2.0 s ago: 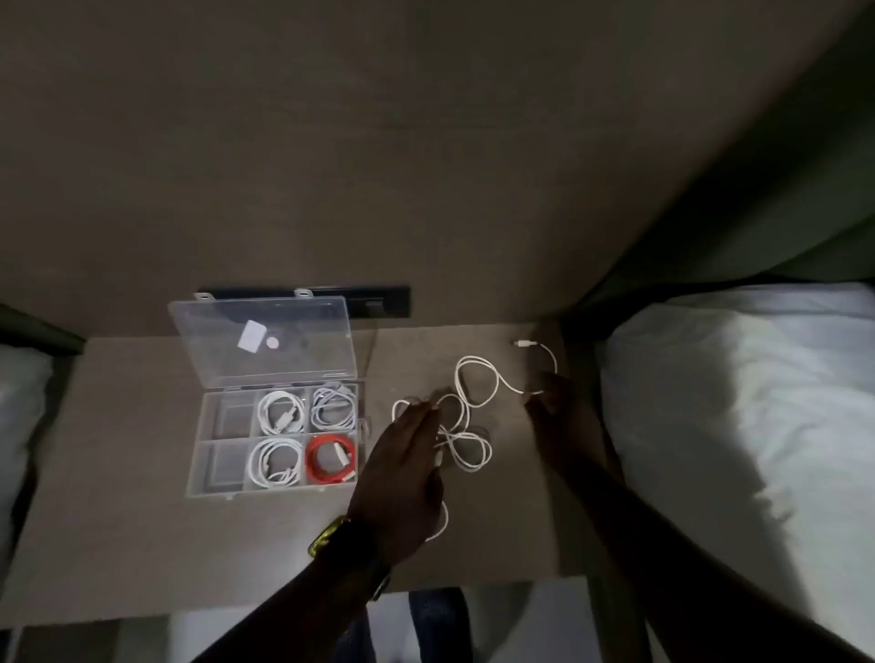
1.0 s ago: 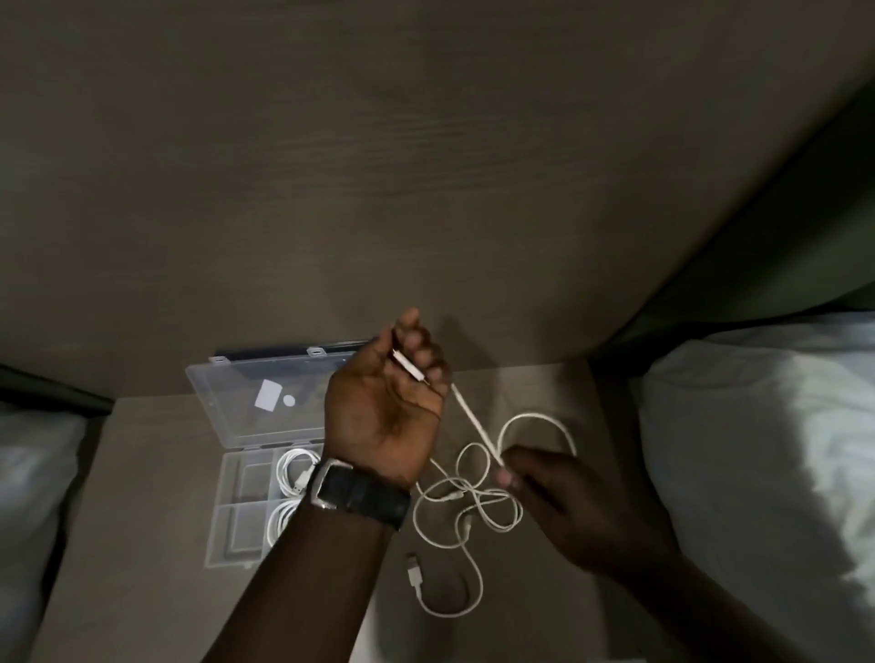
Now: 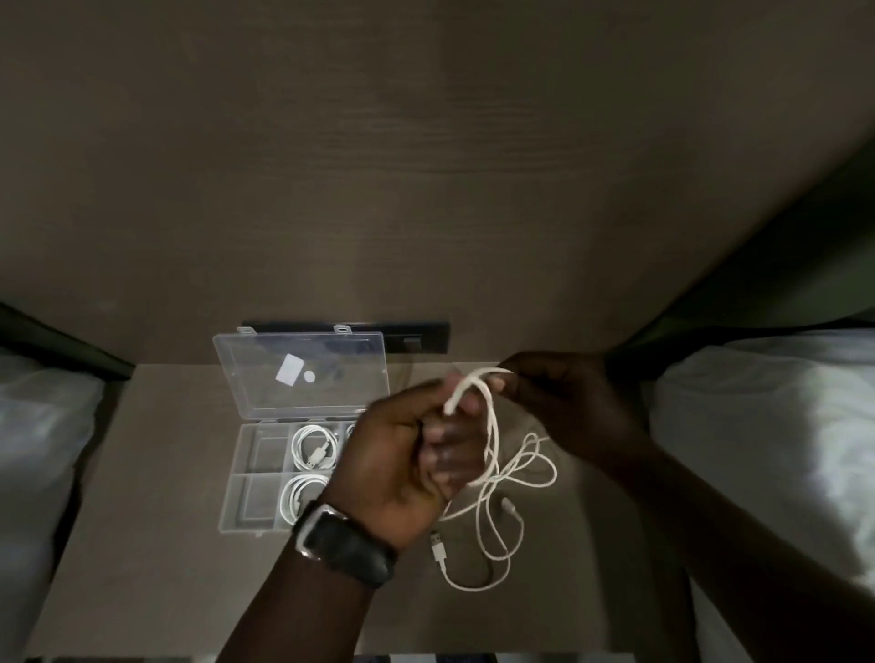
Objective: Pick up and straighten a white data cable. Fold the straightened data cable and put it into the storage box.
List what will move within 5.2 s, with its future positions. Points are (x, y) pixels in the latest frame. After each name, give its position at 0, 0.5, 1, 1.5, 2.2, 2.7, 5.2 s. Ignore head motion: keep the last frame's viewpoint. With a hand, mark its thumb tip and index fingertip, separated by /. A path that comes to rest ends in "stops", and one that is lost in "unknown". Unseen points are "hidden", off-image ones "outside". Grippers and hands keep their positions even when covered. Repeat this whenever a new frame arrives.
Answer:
white data cable: (488, 417) (473, 405) (428, 424) (400, 409) (396, 546) (252, 443) (266, 454)
white data cable: (492, 536) (492, 536) (492, 536) (492, 536) (492, 536) (492, 536) (485, 434)
left hand: (462, 378)/(480, 402) (456, 395)/(484, 437) (409, 374)/(420, 390) (350, 357)/(374, 343) (379, 492)/(395, 530) (230, 454)/(246, 425) (393, 465)/(402, 451)
right hand: (487, 378)/(495, 401) (478, 392)/(496, 384) (481, 442)/(461, 435) (441, 469)/(443, 477) (397, 516)/(395, 503) (255, 435)/(257, 428) (541, 432)/(546, 431)

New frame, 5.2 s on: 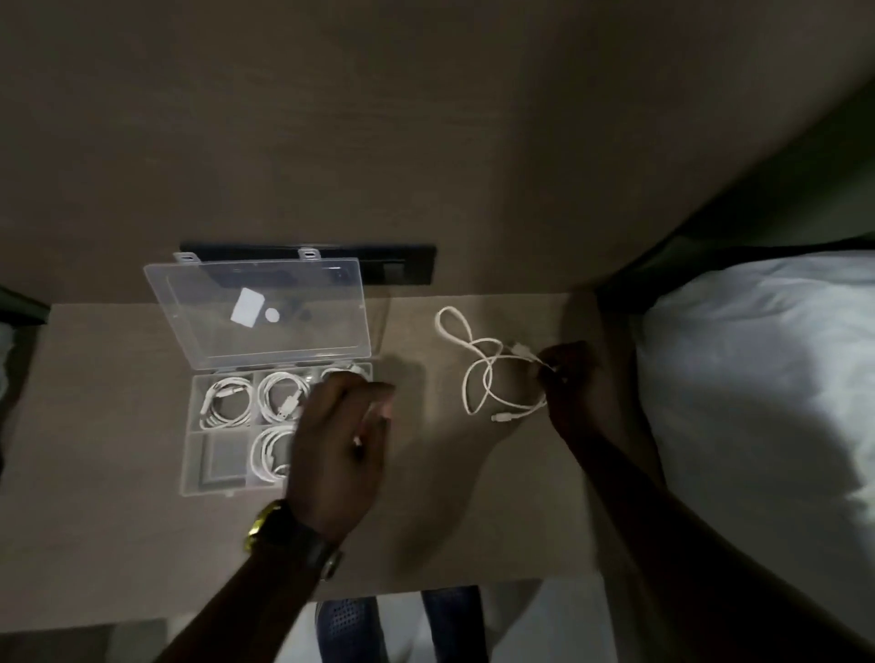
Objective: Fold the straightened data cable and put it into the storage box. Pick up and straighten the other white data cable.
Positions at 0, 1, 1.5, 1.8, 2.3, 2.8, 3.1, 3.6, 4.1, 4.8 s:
white data cable: (489, 366) (540, 480) (447, 412) (414, 402) (503, 415) (528, 388) (493, 372) (499, 370) (477, 377) (391, 371)
left hand: (381, 406)/(389, 391) (483, 369)/(497, 375) (358, 327)/(373, 323) (307, 260)/(328, 256) (500, 320)/(520, 342) (498, 378)/(495, 407) (473, 333)/(506, 341) (498, 345)/(527, 376) (472, 349)/(486, 365) (396, 350)/(416, 367)
right hand: (536, 367)/(540, 365) (547, 420)/(527, 418) (516, 470)/(529, 491) unknown

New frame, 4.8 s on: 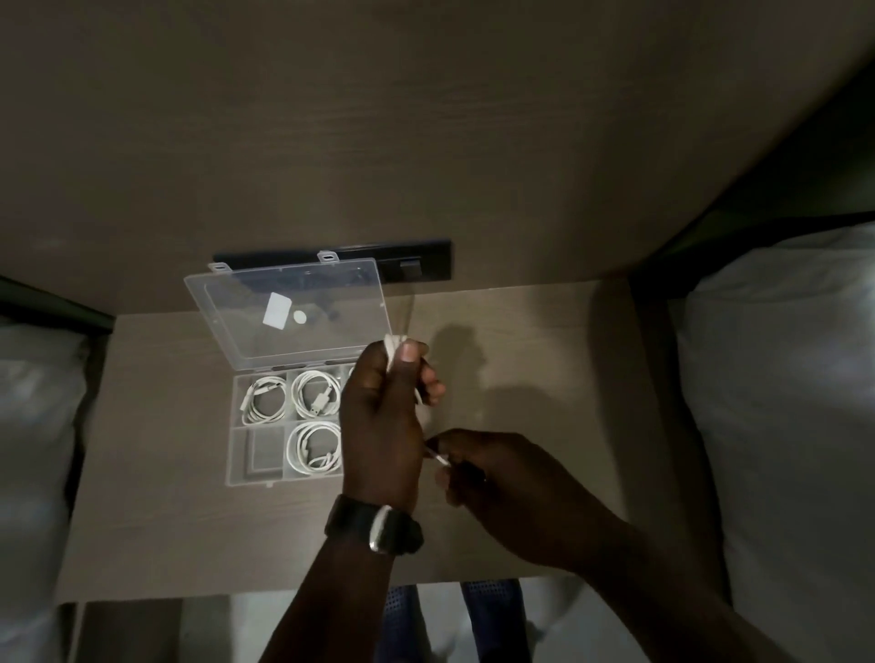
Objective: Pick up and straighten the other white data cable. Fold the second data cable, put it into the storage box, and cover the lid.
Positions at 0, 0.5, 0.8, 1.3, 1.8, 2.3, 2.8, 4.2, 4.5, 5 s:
white data cable: (407, 366) (421, 468) (363, 507) (238, 450) (247, 458) (254, 460) (259, 458) (255, 466) stops
clear plastic storage box with hinged lid: (308, 394) (308, 394) (308, 394) (308, 394) (308, 394) (308, 394) (308, 394) (319, 423) (330, 421) (347, 385)
left hand: (406, 346)/(427, 362) (420, 404)/(429, 437) (340, 437)/(373, 491) (205, 430)/(223, 433) (225, 477)/(228, 453) (232, 481)/(247, 450) (245, 483)/(252, 439) (259, 506)/(262, 467) (264, 495)/(264, 464) (281, 457)/(283, 429)
right hand: (435, 467)/(414, 452) (433, 456)/(435, 444) (356, 481)/(354, 467) (235, 427)/(226, 418) (245, 442)/(235, 433) (267, 449)/(258, 449) (281, 455)/(272, 455) (350, 485)/(358, 436) (365, 473)/(370, 438) (375, 446)/(385, 413)

